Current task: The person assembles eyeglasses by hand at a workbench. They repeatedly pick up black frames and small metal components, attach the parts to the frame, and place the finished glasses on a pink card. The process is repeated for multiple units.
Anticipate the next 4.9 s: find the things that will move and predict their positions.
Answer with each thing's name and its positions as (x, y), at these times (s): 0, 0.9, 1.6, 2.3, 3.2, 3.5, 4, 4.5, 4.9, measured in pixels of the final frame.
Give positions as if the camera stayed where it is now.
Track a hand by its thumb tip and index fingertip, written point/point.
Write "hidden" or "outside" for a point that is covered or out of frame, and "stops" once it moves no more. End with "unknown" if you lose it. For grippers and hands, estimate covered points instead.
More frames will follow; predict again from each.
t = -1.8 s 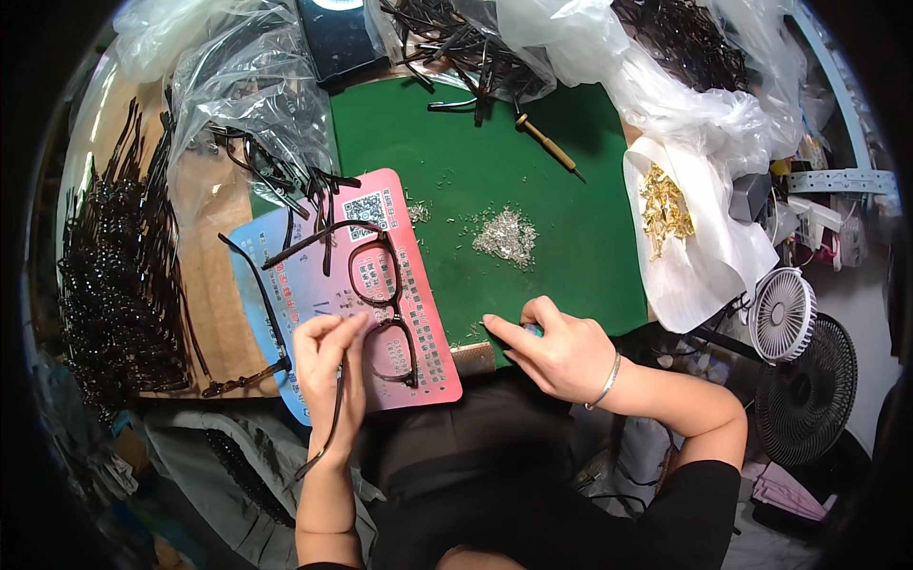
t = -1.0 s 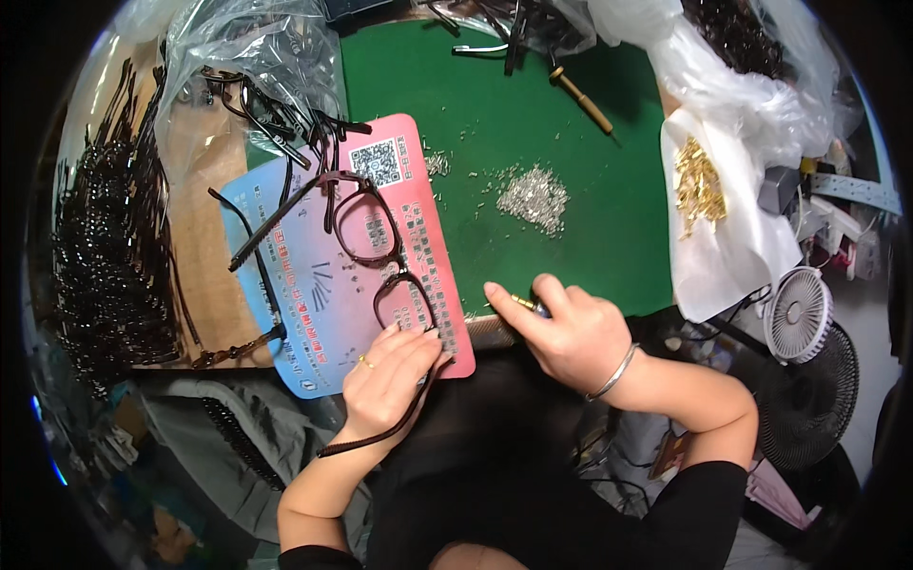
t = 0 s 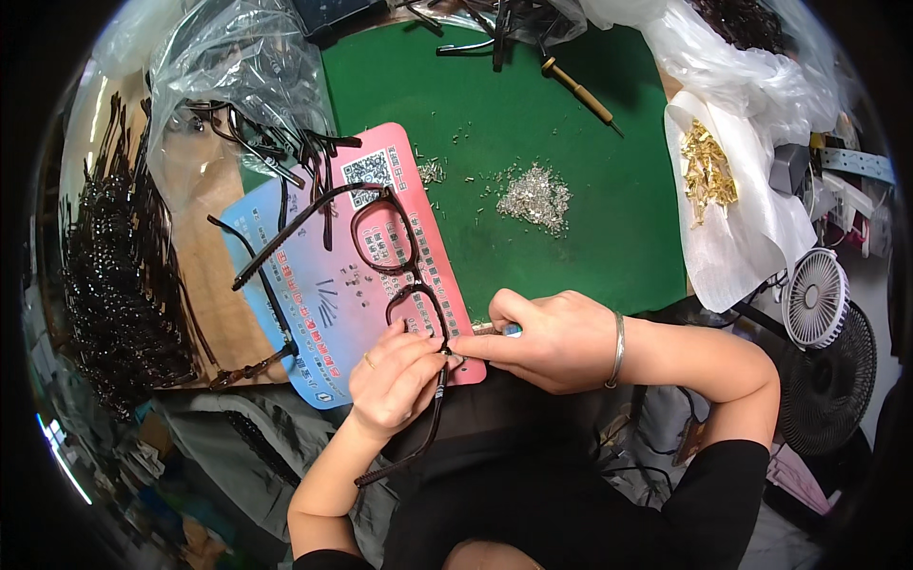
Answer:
small green screwdriver with brass tip: (509, 331) (477, 341) (513, 305) (542, 290) (696, 180) (695, 176) (693, 170) (691, 164) (563, 322)
dark brown eyeglass frame: (411, 275) (417, 272) (344, 462) (250, 359) (269, 355) stops
dark eyeglass temple arm: (424, 443) (425, 438) (361, 350) (303, 248) (280, 257) stops
dark eyeglass temple arm: hidden hidden hidden hidden (355, 336) (404, 339) (453, 346) (490, 345) (518, 357)
left hand: (444, 355)/(440, 354) (443, 352)/(435, 354) (386, 449)/(371, 459) (315, 315)/(287, 286) (366, 345)/(358, 331) (414, 355)/(409, 339) (465, 360)/(459, 343) (491, 364)/(491, 335) (515, 372)/(525, 346)
right hand: (503, 361)/(463, 345) (495, 354)/(456, 333) (517, 327)/(497, 293) (530, 302)/(523, 275) (689, 185)/(693, 184) (678, 167)/(680, 165) (685, 163)/(690, 160) (685, 168)/(689, 165) (523, 334)/(529, 318)

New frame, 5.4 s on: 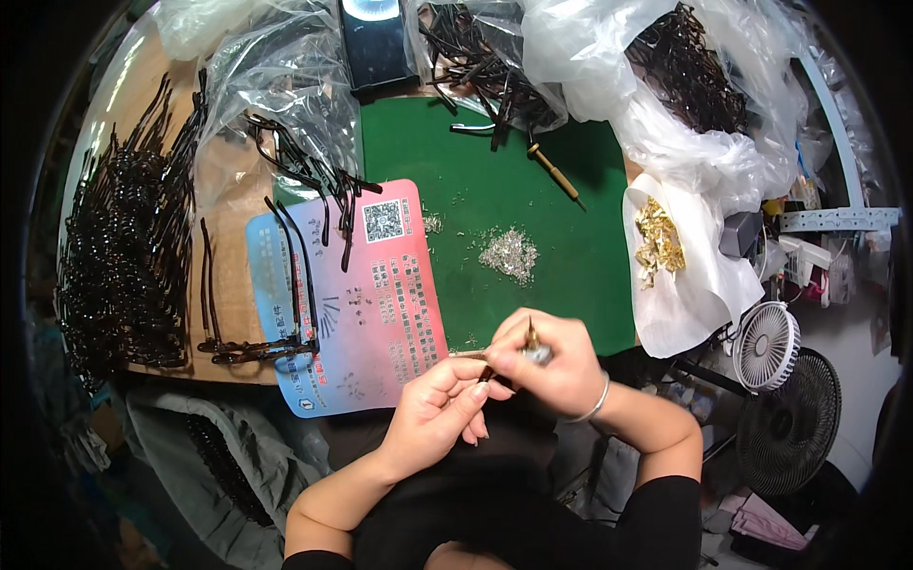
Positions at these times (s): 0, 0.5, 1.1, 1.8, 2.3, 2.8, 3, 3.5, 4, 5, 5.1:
small green screwdriver with brass tip: (536, 348) (499, 345) (535, 313) (524, 314) (495, 332) (463, 351) (462, 350) (484, 372) (462, 332) (439, 269) (459, 305)
dark eyeglass temple arm: (485, 376) (438, 383) (429, 352) (423, 343) (427, 345) (437, 337) (437, 336) (435, 339) (382, 329) (407, 345) (411, 342)
left hand: (480, 385)/(494, 366) (434, 388)/(445, 360) (426, 358)/(434, 333) (423, 351)/(426, 327) (429, 347)/(433, 324) (433, 345)/(434, 322) (434, 343)/(435, 320) (432, 344)/(434, 323) (388, 332)/(388, 318) (410, 340)/(406, 324) (417, 340)/(413, 323)
right hand: (490, 360)/(491, 347) (480, 367)/(485, 310) (517, 332)/(505, 293) (515, 325)/(495, 292) (501, 342)/(484, 308) (457, 356)/(444, 348) (455, 355)/(444, 347) (455, 350)/(446, 350) (436, 358)/(439, 328) (434, 293)/(436, 231) (457, 330)/(456, 273)

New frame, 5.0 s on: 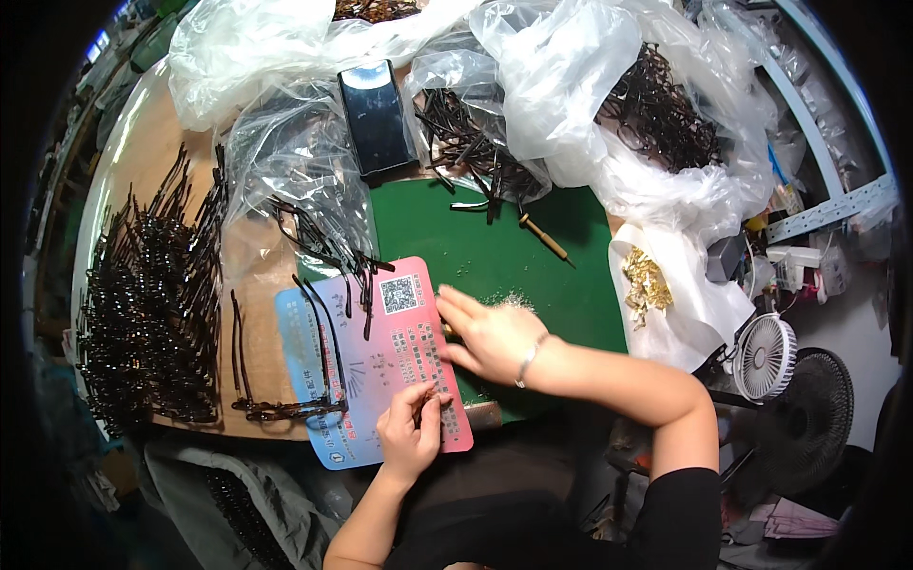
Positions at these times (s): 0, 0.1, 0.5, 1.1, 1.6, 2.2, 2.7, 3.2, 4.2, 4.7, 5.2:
small green screwdriver with brass tip: (451, 332) (471, 362) (534, 376) (639, 299) (655, 286) (526, 385) (515, 405) (535, 396) (495, 405) (474, 410) (478, 408)
dark eyeglass temple arm: (427, 400) (430, 398) hidden hidden hidden hidden hidden hidden hidden (447, 423) (450, 422)
dark eyeglass temple arm: hidden hidden (498, 221) (460, 318) (410, 452) (481, 426) (492, 443) (476, 422) (440, 405) (449, 399) (453, 395)
left hand: (429, 396)/(425, 383) (435, 395)/(432, 381) (501, 242)/(488, 229) (453, 387)/(453, 376) (455, 445)/(444, 431) (480, 436)/(487, 410) (489, 453)/(498, 437) (463, 435)/(477, 413) (439, 410)/(446, 391) (445, 409)/(448, 380) (448, 407)/(448, 378)
right hand: (448, 354)/(446, 299) (471, 385)/(467, 335) (512, 392)/(510, 360) (626, 305)/(632, 298) (641, 287)/(646, 285) (498, 411)/(497, 408) (498, 438)/(498, 430) (521, 417)/(522, 379) (551, 363)/(539, 335) (482, 424)/(460, 400) (476, 410)/(455, 401)

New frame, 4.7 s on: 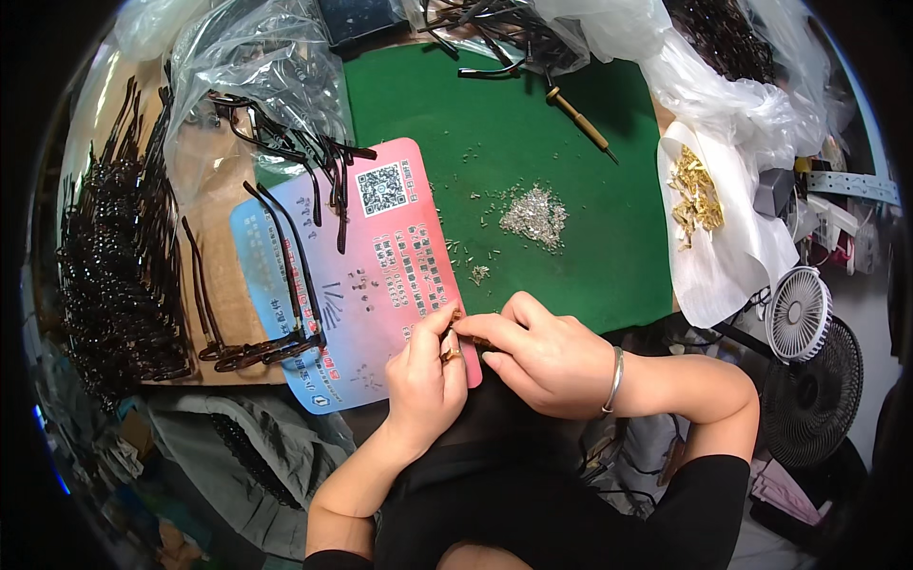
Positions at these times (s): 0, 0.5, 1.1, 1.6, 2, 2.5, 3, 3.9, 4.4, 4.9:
small green screwdriver with brass tip: (482, 342) (488, 338) (478, 337) (556, 282) (687, 26) (696, 58) (703, 101) (499, 305) (558, 292) (542, 289)
dark eyeglass temple arm: (448, 356) (452, 355) (447, 350) (425, 358) (406, 365) (409, 355) (420, 376) (425, 367) (447, 378) (454, 385)
dark eyeglass temple arm: (451, 325) (456, 321) (451, 318) (432, 302) (424, 310) (386, 287) (338, 337) (328, 324) (386, 370) (404, 380)
dark brown eyeglass frame: hidden hidden hidden hidden hidden (676, 69) (684, 105) (469, 372) (447, 387) (446, 387)
left hand: (446, 337)/(449, 302) (449, 335)/(449, 299) (444, 335)/(448, 296) (421, 306)/(435, 283) (433, 363)/(418, 264) (414, 299)/(412, 305) (399, 315)/(390, 309) (407, 302)/(407, 297) (409, 322)/(424, 307) (414, 342)/(433, 314)
right hand: (493, 360)/(464, 329) (485, 343)/(458, 328) (478, 352)/(467, 316) (543, 294)/(539, 261) (691, 35)/(691, 32) (678, 94)/(684, 98) (695, 114)/(702, 105) (500, 326)/(486, 274) (555, 318)/(545, 270) (533, 309)/(501, 272)

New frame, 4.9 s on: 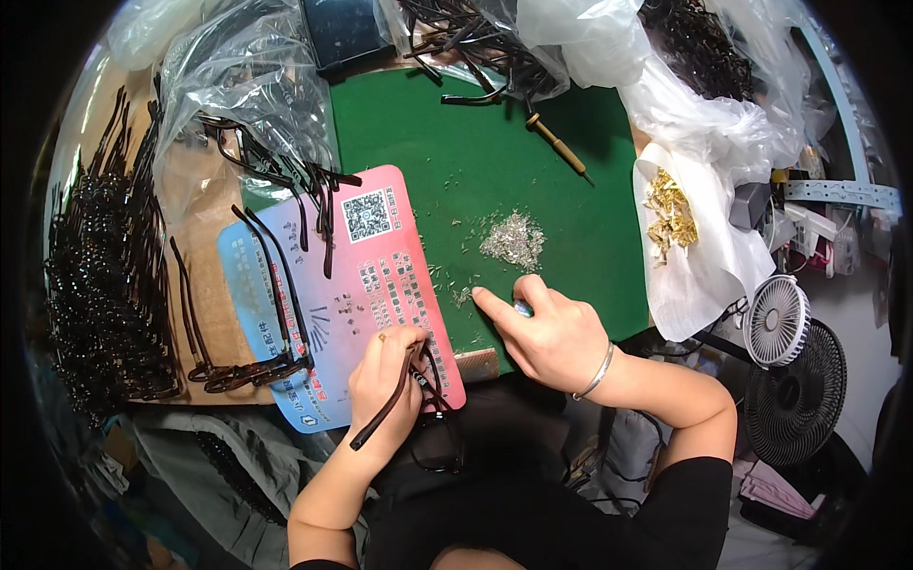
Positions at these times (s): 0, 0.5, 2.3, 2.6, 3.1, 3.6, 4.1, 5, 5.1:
small green screwdriver with brass tip: (522, 309) (525, 306) (479, 335) (472, 329) (507, 317) (522, 310) (519, 314) (491, 367) (492, 369)
dark eyeglass temple arm: (439, 403) (440, 399) (425, 393) (426, 385) (442, 325) (422, 387) (437, 471) (416, 470) (416, 471)
dark eyeglass temple arm: (391, 399) (386, 396) (354, 352) (349, 317) (314, 264) (316, 251) (314, 285) (300, 251) (300, 250)
dark brown eyeglass frame: (432, 405) (434, 403) (428, 407) (432, 405) (407, 314) (406, 315) (397, 320) (408, 312) (409, 311)
left hand: (400, 362)/(418, 336) (400, 363)/(418, 333) (397, 355)/(419, 328) (399, 349)/(416, 326) (354, 269)/(354, 226) (411, 386)/(409, 374) (437, 396)/(442, 380) (425, 385)/(426, 386) (425, 385)/(425, 387)
right hand: (514, 328)/(484, 294) (513, 328)/(485, 292) (476, 360)/(435, 335) (466, 352)/(437, 325) (493, 343)/(470, 299) (513, 328)/(485, 297) (512, 329)/(481, 297) (488, 390)/(461, 382) (488, 390)/(460, 382)

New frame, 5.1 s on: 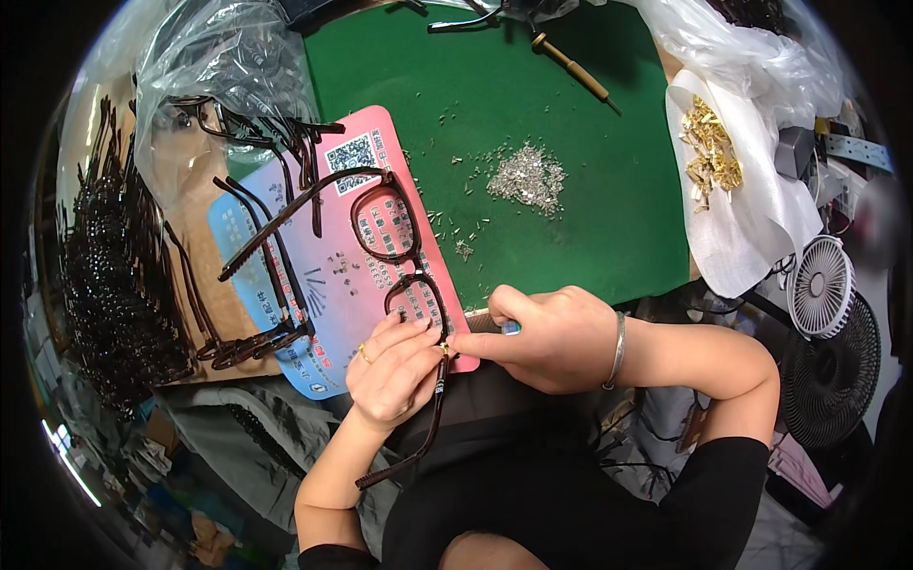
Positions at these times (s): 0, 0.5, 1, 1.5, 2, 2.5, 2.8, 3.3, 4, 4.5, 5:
small green screwdriver with brass tip: (509, 328) (475, 331) (501, 314) (530, 295) (550, 286) (538, 275) (543, 276) (532, 273) (542, 273) (609, 244) (699, 137)
dark eyeglass temple arm: (427, 442) (430, 435) (555, 304) (312, 391) (170, 426) (167, 476) (187, 482) (209, 311) (231, 263) (252, 228) (252, 228)
dark eyeglass temple arm: (290, 212) (314, 197) (390, 125) (250, 237) (185, 315) (264, 453) (277, 449) (194, 355) (190, 280) stops
dark brown eyeglass frame: (415, 265) (419, 264) (360, 293) (266, 555) (210, 498) (241, 544) (246, 553) (240, 415) (243, 361) (250, 310) (250, 310)
left hand: (438, 346)/(435, 349) (444, 343)/(438, 346) (465, 352)/(485, 340) (290, 495)/(273, 489) (177, 430)/(184, 438) (239, 549)/(200, 509) (234, 557)/(210, 514) (315, 346)/(273, 314) (277, 212)/(255, 193) (133, 235)/(128, 216) (335, 338)/(331, 297)
right hand: (505, 352)/(472, 344) (496, 342)/(458, 321) (509, 362)/(469, 317) (531, 318)/(498, 282) (536, 304)/(517, 270) (530, 297)/(514, 261) (530, 294)/(516, 261) (521, 291)/(509, 256) (523, 296)/(514, 262) (597, 259)/(590, 235) (693, 147)/(695, 138)

